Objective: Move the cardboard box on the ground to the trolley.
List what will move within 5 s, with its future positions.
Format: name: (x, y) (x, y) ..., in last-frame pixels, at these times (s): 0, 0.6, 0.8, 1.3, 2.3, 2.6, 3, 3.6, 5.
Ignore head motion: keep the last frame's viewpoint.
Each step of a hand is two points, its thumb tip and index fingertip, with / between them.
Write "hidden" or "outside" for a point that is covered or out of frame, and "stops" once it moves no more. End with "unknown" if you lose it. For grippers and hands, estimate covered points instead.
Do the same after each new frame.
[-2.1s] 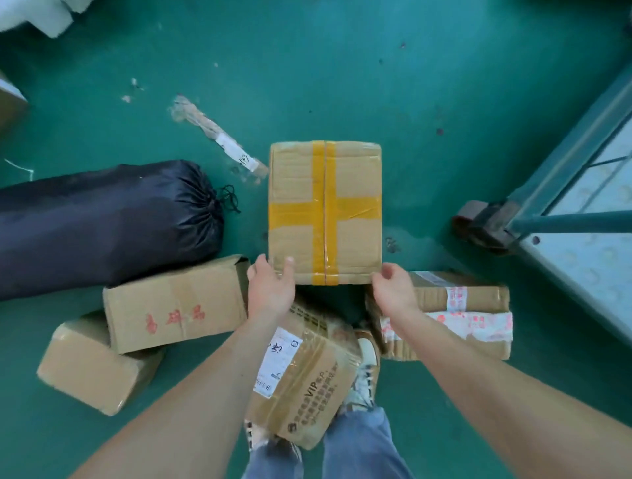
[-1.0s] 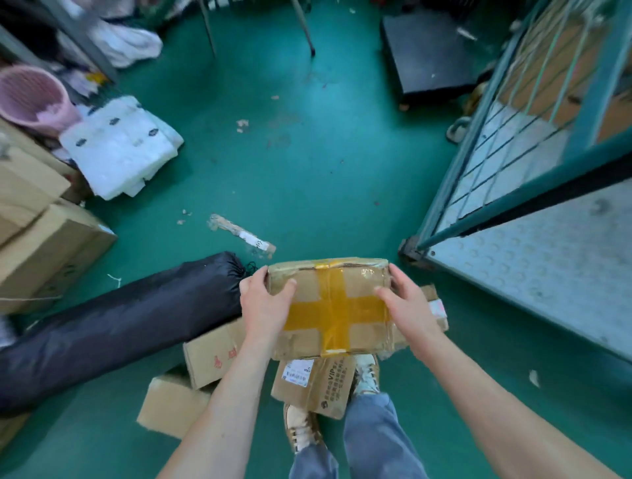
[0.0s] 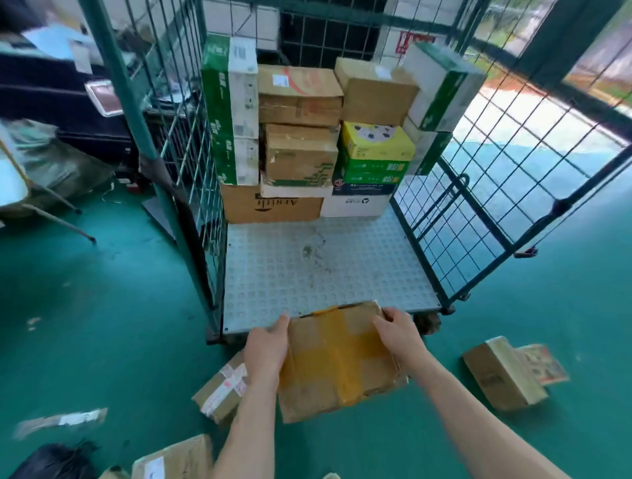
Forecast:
cardboard box with yellow tape cross: (339, 359) (393, 291) (393, 263) (370, 181) (383, 141) (387, 136) (388, 123) (393, 119) (385, 124)
left hand: (284, 310)/(279, 333) (352, 238)/(345, 256) (353, 214)/(352, 233) (346, 129)/(339, 140) (365, 101)/(368, 99) (370, 94)/(370, 94) (378, 110)/(368, 96) (404, 107)/(379, 91) (387, 121)/(371, 100)
right hand: (375, 319)/(371, 321) (458, 238)/(452, 259) (449, 216)/(451, 230) (417, 148)/(425, 156) (421, 121)/(415, 131) (420, 120)/(415, 127) (411, 116)/(408, 118) (421, 119)/(426, 117) (419, 115)/(419, 114)

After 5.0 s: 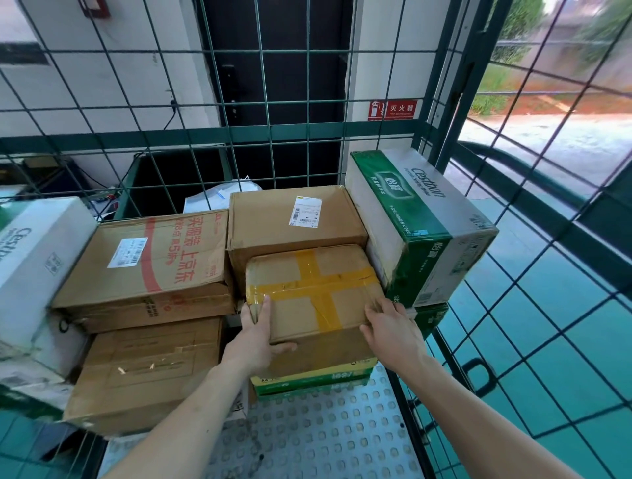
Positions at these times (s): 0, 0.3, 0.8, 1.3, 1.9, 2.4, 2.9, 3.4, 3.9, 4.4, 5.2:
cardboard box with yellow tape cross: (314, 308) (316, 310) (304, 322) stops
left hand: (296, 343)/(265, 292) (300, 348)/(260, 297) outside unknown
right hand: (364, 323)/(368, 308) (363, 330)/(369, 308) outside unknown

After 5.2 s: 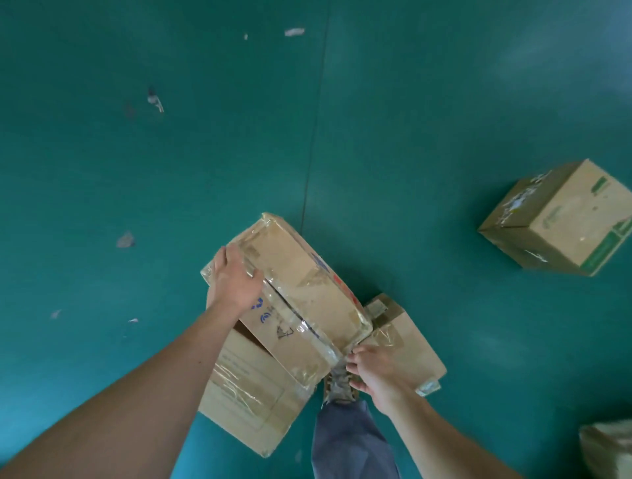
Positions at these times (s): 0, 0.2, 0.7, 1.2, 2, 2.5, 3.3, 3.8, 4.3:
cardboard box with blue recycling logo: (288, 296) (289, 298) (265, 291) outside hidden hidden hidden hidden hidden
left hand: (258, 269)/(236, 248) (255, 266)/(233, 243) (192, 236)/(180, 233) outside unknown
right hand: (364, 359)/(351, 355) (354, 345)/(347, 339) (343, 347)/(340, 337) outside/(162, 453) unknown

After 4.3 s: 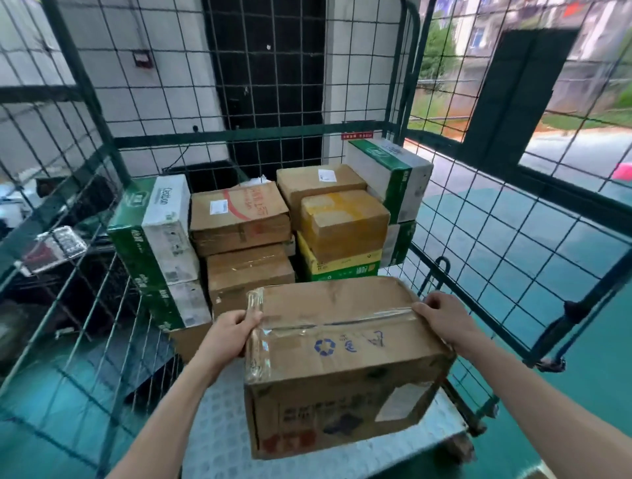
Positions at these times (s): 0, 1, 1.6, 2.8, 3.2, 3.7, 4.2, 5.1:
cardboard box with blue recycling logo: (346, 365) (259, 273) (257, 265) (253, 269) (256, 266) (257, 268) (257, 268) hidden
left hand: (262, 308)/(260, 328) (186, 219)/(184, 229) (203, 222)/(191, 208) (220, 222)/(193, 211) (221, 222)/(195, 213) (263, 199)/(256, 191) (477, 256)/(474, 261) unknown
right hand: (411, 299)/(418, 309) (297, 209)/(302, 209) (267, 215)/(280, 201) (270, 212)/(286, 196) (273, 214)/(291, 200) (304, 211)/(322, 210) (511, 301)/(508, 303) unknown

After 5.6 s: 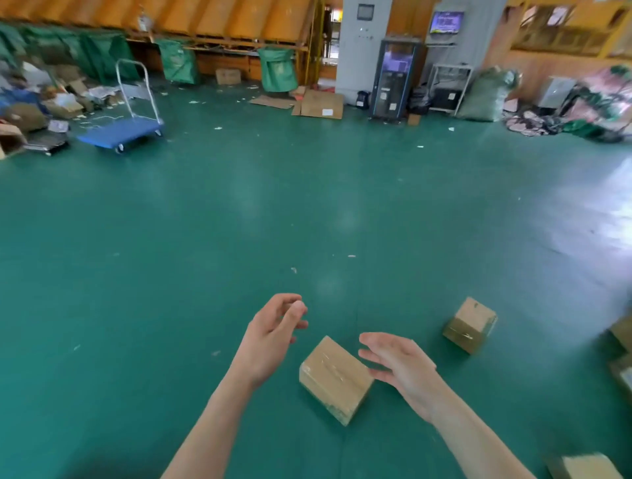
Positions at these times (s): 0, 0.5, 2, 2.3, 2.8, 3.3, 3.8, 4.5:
cardboard box with green line pattern: (336, 379) (336, 379) (336, 379) (335, 382) (331, 374) (365, 367) (474, 422) outside
left hand: (300, 300)/(307, 297) (364, 233)/(368, 234) (324, 325)/(321, 332) (323, 346)/(316, 349) (324, 339)/(316, 341) (362, 315)/(353, 318) (479, 330)/(463, 352) outside
right hand: (371, 341)/(365, 344) (407, 272)/(401, 275) (362, 364)/(358, 365) (360, 381)/(365, 386) (362, 373)/(365, 377) (401, 369)/(400, 381) outside unknown

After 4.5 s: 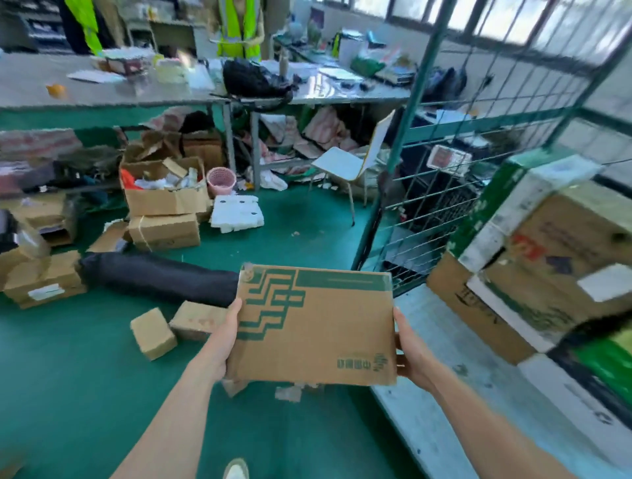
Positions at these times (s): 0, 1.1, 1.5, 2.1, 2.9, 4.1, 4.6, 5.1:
cardboard box with green line pattern: (314, 324) (530, 261) outside outside outside outside stops
left hand: (241, 296)/(266, 317) (498, 206)/(498, 209) (622, 226)/(621, 209) outside outside outside outside (610, 183)/(584, 177)
right hand: (395, 308)/(373, 338) (608, 289)/(603, 303) outside outside outside outside outside outside

